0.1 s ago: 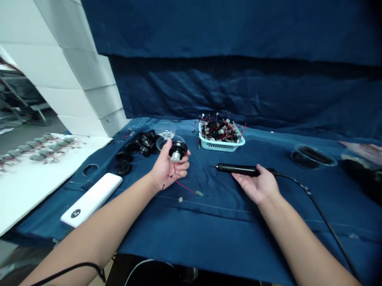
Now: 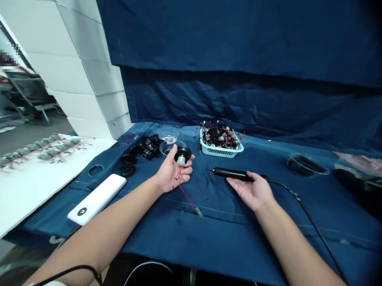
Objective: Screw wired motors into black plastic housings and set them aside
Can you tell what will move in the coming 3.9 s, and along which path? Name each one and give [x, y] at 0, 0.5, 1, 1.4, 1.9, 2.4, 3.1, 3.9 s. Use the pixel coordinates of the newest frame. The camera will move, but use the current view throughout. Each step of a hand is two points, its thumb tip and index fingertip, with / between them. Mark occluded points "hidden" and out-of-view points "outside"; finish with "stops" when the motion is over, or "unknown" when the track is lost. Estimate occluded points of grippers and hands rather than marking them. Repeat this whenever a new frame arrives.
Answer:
black electric screwdriver: [238, 175] [216, 185] stops
black plastic housing with wired motor: [183, 156] [193, 165] [194, 163] [192, 162] [194, 168] [193, 166] [192, 165] [192, 168]
left hand: [176, 143]/[193, 158] [190, 158]/[198, 166] [188, 156]/[198, 165] [187, 155]/[200, 166] [191, 157]/[199, 173] [188, 154]/[201, 170] [187, 153]/[200, 167] [192, 159]/[196, 167]
right hand: [246, 173]/[238, 171] [231, 183]/[227, 183] [202, 181]/[195, 174] [197, 183]/[194, 175] [190, 186]/[191, 186] [188, 194]/[181, 186] [188, 184]/[192, 187] [187, 192]/[182, 189]

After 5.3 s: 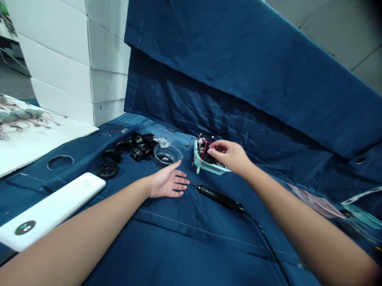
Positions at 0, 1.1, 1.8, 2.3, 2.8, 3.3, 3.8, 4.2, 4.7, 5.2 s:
black plastic housing with wired motor: [211, 153] [202, 137] hidden hidden hidden hidden hidden hidden hidden hidden
left hand: [180, 159]/[186, 176] [185, 167]/[186, 179] [186, 168]/[187, 179] [186, 169]/[187, 179] [185, 170]/[185, 178] [195, 189]/[187, 191] [169, 173]/[164, 172] [32, 137]/[20, 132] unknown
right hand: [208, 151]/[209, 149] [201, 136]/[204, 135] [208, 137]/[210, 135] [224, 124]/[227, 119] [231, 167]/[227, 170] [195, 202]/[202, 215] [195, 200]/[200, 213] [195, 202]/[199, 214] stops

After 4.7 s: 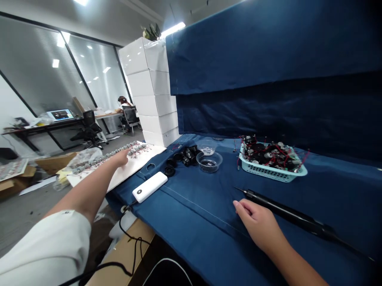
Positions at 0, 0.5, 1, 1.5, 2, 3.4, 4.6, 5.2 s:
right hand: [234, 202]/[244, 218] [233, 202]/[243, 219] [234, 202]/[242, 218] [234, 202]/[243, 218] [233, 201]/[246, 217] [245, 196]/[238, 205] unknown

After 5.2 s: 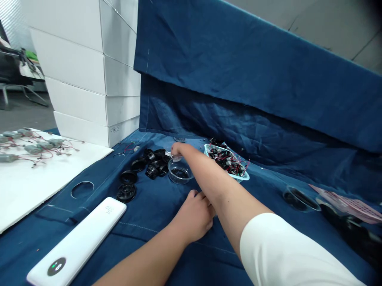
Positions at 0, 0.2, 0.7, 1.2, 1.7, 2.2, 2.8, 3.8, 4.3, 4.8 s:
tiny white plastic piece: hidden hidden hidden hidden hidden [223, 213] [224, 221] [221, 214] [221, 215] [216, 218]
left hand: [215, 218]/[210, 216] [216, 218]/[211, 216] [213, 218]/[209, 216] [213, 217]/[210, 215] [210, 215]/[213, 211] [207, 212]/[212, 209] [212, 211]/[216, 202] [218, 220]/[223, 213] [218, 220]/[223, 213] [217, 215]/[220, 206]
right hand: [170, 156]/[173, 154] [170, 156]/[173, 154] [172, 158]/[175, 157] [171, 154]/[174, 151] [183, 146]/[184, 145] [225, 219]/[225, 216] [224, 224]/[226, 224] [223, 216]/[219, 214] [222, 217]/[218, 217] [222, 220]/[217, 220]

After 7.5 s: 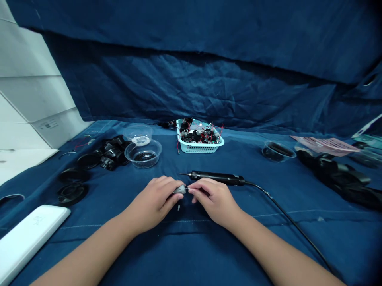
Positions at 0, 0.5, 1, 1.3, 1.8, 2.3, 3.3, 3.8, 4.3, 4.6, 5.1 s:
right hand: [191, 189]/[188, 193] [191, 192]/[189, 198] [188, 193]/[192, 198] [188, 193]/[191, 199] [190, 195]/[190, 199] [192, 198]/[192, 202] stops

